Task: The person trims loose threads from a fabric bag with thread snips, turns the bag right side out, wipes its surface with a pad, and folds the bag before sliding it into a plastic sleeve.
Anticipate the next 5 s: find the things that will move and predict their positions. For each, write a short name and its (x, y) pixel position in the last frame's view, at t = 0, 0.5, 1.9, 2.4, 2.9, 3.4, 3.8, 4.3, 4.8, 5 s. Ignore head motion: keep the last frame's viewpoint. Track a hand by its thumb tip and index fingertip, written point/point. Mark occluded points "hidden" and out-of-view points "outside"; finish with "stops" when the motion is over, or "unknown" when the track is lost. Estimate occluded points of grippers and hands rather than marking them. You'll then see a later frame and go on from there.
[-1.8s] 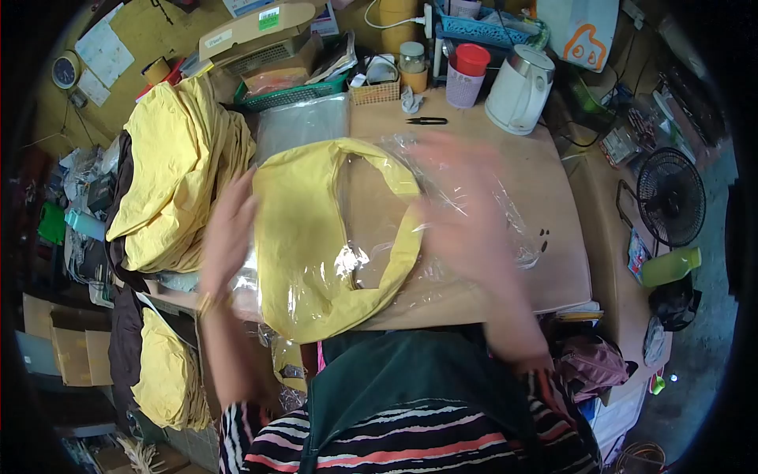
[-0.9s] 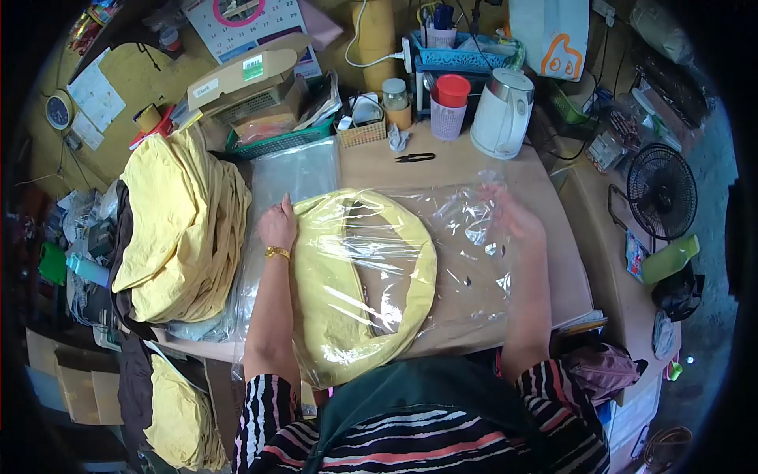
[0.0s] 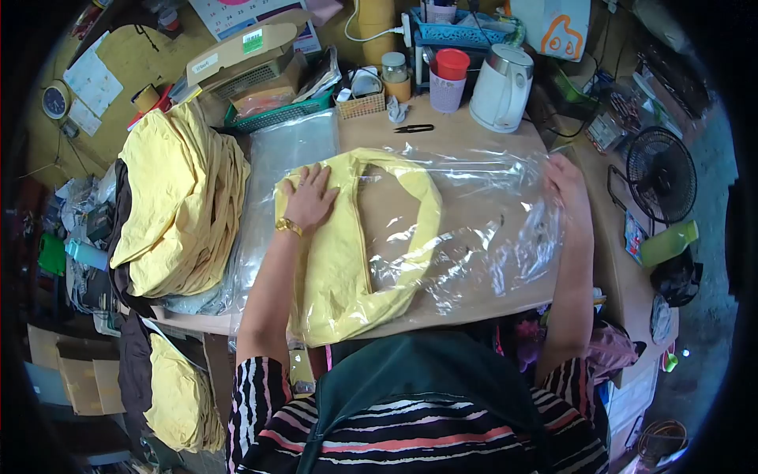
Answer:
yellow fabric shoulder bag: (334, 243) (315, 262) stops
clear plastic sleeve: (415, 237) (393, 249) (373, 250) (365, 250) (364, 250) (368, 248) (354, 251) stops
left hand: (335, 191)/(325, 168) (452, 211)/(440, 138) (429, 193)/(413, 108) (407, 225)/(424, 221) (414, 208)/(412, 200) (390, 240)/(381, 240) (419, 241)/(396, 200) (404, 227)/(403, 219) (413, 243)/(411, 231) (417, 246)/(414, 233)
right hand: (542, 170)/(542, 161) (465, 157)/(450, 178) (417, 168)/(417, 166) (443, 162)/(441, 151) (416, 173)/(403, 172) (443, 186)/(442, 168) (396, 224)/(395, 220) (426, 240)/(427, 234) (422, 227)/(424, 222) (427, 234)/(427, 226)

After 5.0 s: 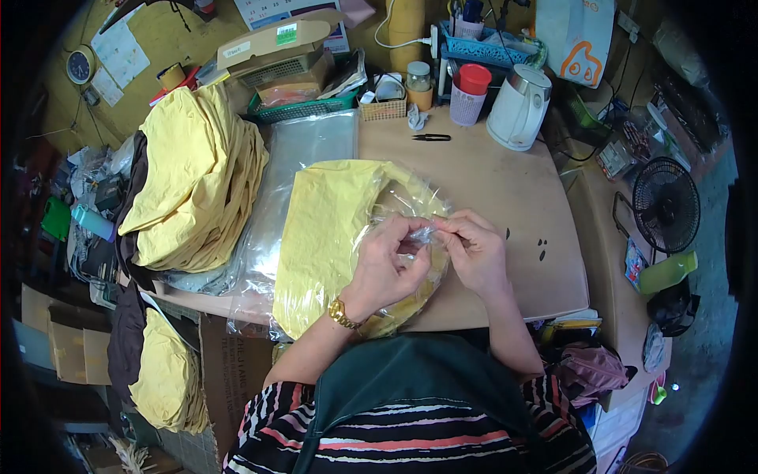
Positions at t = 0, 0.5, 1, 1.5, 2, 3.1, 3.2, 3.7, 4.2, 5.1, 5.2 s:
yellow fabric shoulder bag: (330, 241) (330, 241) (330, 241) (330, 241) (392, 232) (427, 235) (421, 235) (449, 214) stops
clear plastic sleeve: (367, 243) (368, 242) (370, 242) (371, 242) (417, 174) (374, 247) (358, 244) (385, 218) (394, 211) (392, 218) (386, 223)
left hand: (427, 244)/(426, 231) (435, 247)/(439, 229) (433, 251)/(434, 240) (411, 230)/(408, 232) (451, 39)/(445, 35) (265, 223)/(265, 225) (208, 225)/(213, 224) (302, 222)/(303, 232) (333, 210)/(330, 217) (295, 241)/(288, 233) (280, 245)/(272, 239)
right hand: (438, 234)/(438, 226) (446, 232)/(440, 236) (442, 234)/(441, 241) (442, 213)/(443, 225) (480, 199)/(468, 190) (427, 202)/(439, 176) (428, 203)/(439, 177) (460, 186)/(476, 166) (461, 185)/(477, 167) (460, 185)/(475, 166) (458, 183)/(470, 167)

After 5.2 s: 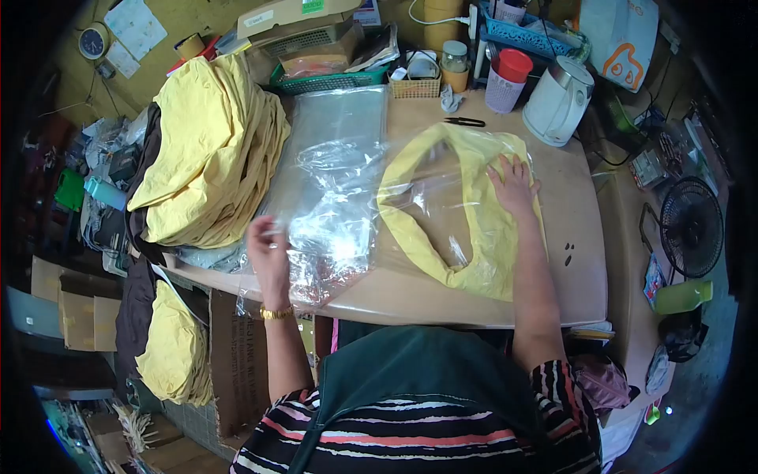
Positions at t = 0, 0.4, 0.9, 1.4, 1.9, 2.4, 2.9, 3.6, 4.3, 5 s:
yellow fabric shoulder bag: (483, 210) (483, 216) (473, 216) (471, 211) (219, 322) (270, 342) (289, 354) (291, 348) stops
clear plastic sleeve: (412, 210) (434, 206) (416, 211) (409, 220) (224, 345) (271, 361) (289, 365) (299, 363) stops
yellow bag with brown lining: (188, 137) (188, 137) (188, 137) (188, 137) (188, 137) (188, 137) (188, 137) (188, 137) (188, 137) (163, 137)
left hand: (296, 227)/(288, 220) (416, 192)/(403, 162) (367, 193)/(359, 173) (338, 205)/(313, 180) (240, 399)/(232, 395) (275, 411)/(268, 407) (293, 387)/(287, 389) (323, 375)/(326, 374) (185, 292)/(176, 287) (197, 149)/(198, 137)
right hand: (490, 173)/(503, 157) (450, 169)/(454, 148) (451, 168)/(457, 143) (507, 223)/(520, 204) (233, 319)/(221, 319) (274, 319)/(269, 319) (288, 365)/(282, 360) (283, 306)/(277, 304) (418, 183)/(414, 177) (472, 142)/(477, 137)

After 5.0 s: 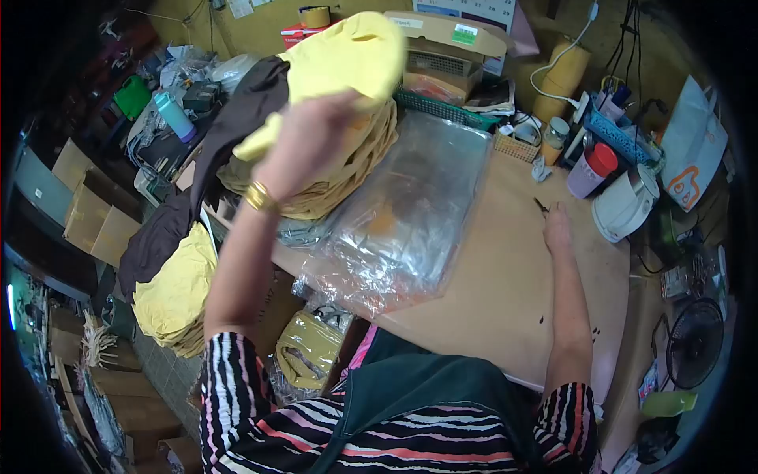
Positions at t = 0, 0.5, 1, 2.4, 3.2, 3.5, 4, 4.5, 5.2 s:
yellow bag with brown lining: (296, 85) (453, 264) (492, 285) (502, 290) (489, 276) (518, 295) (515, 297) (520, 300) (515, 292)
black thread snips: (542, 207) (610, 270) (533, 283) (485, 196) (524, 227) (546, 230) (516, 237) (499, 229) (532, 254)
left hand: (353, 116)/(356, 105) (482, 326)/(485, 288) (450, 257)/(451, 253) (459, 183)/(448, 164) (450, 175)/(456, 179) (485, 218)/(489, 218) (471, 219)/(468, 203) (463, 202)/(473, 216) (401, 200)/(400, 203)
right hand: (548, 214)/(553, 211) (611, 260)/(615, 247) (526, 286)/(528, 288) (480, 192)/(486, 193) (518, 225)/(523, 214) (534, 221)/(537, 208) (498, 229)/(504, 232) (503, 242)/(509, 221) (521, 253)/(539, 239)

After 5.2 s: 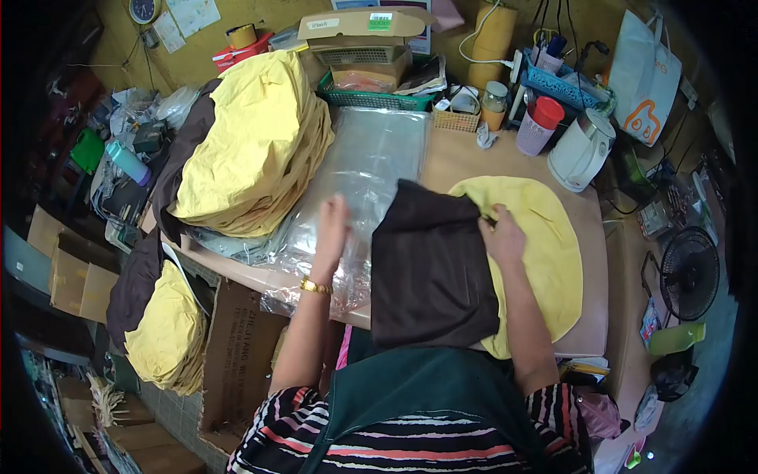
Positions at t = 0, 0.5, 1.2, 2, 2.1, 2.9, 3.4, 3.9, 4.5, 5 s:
yellow bag with brown lining: (483, 263) (493, 252) (495, 235) (492, 235) (491, 236) (522, 250) stops
black thread snips: (490, 222) (474, 226) (439, 235) (399, 253) (395, 252) (471, 250) (495, 253) (496, 251) (468, 265) (473, 265)
left hand: (339, 197)/(342, 200) (428, 215)/(422, 214) (337, 252)/(336, 267) (369, 249)/(380, 255) (370, 248)/(381, 254) (407, 213)/(378, 196) (345, 208)/(342, 197) (373, 280)/(374, 287) (434, 263)/(427, 271) (364, 229)/(365, 243)
right hand: (478, 223)/(495, 205) (420, 200)/(422, 199) (418, 235)/(430, 238) (415, 257)/(413, 241) (412, 257)/(411, 250) (463, 250)/(479, 226) (491, 256)/(503, 235) (492, 254)/(502, 237) (456, 259)/(465, 258) (456, 259)/(466, 260)

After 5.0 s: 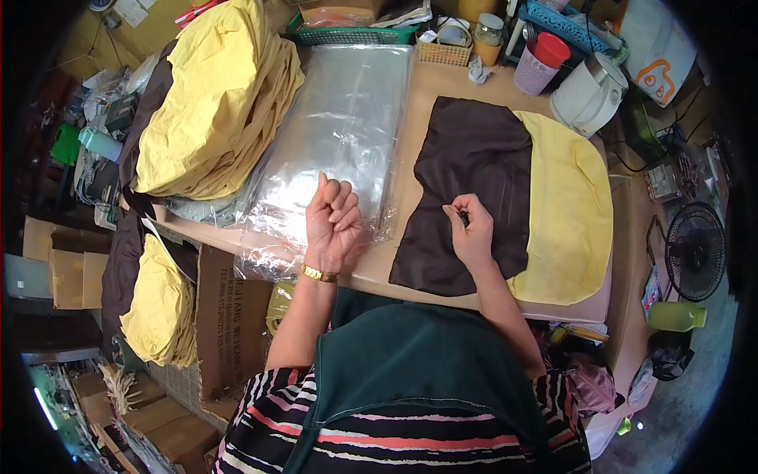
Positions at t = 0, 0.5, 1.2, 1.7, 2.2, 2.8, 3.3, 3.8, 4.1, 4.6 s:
yellow bag with brown lining: (520, 201) (520, 201) (518, 201) (515, 202) (511, 199) (499, 207) (269, 92) (395, 166) stops
black thread snips: (463, 217) (459, 219) (424, 196) (418, 194) (423, 195) (462, 129) (483, 92) stops
left hand: (332, 178)/(334, 195) (416, 193)/(414, 203) (387, 184)/(397, 191) (387, 183)/(400, 190) (385, 185)/(400, 189) (400, 305)/(396, 292) (96, 317)/(111, 195) (420, 273)/(417, 244) (428, 259)/(437, 244) (396, 181)/(395, 164)
right hand: (444, 208)/(456, 209) (440, 213)/(453, 212) (429, 205)/(434, 188) (426, 202)/(435, 191) (423, 204)/(431, 186) (460, 85)/(475, 64) unknown

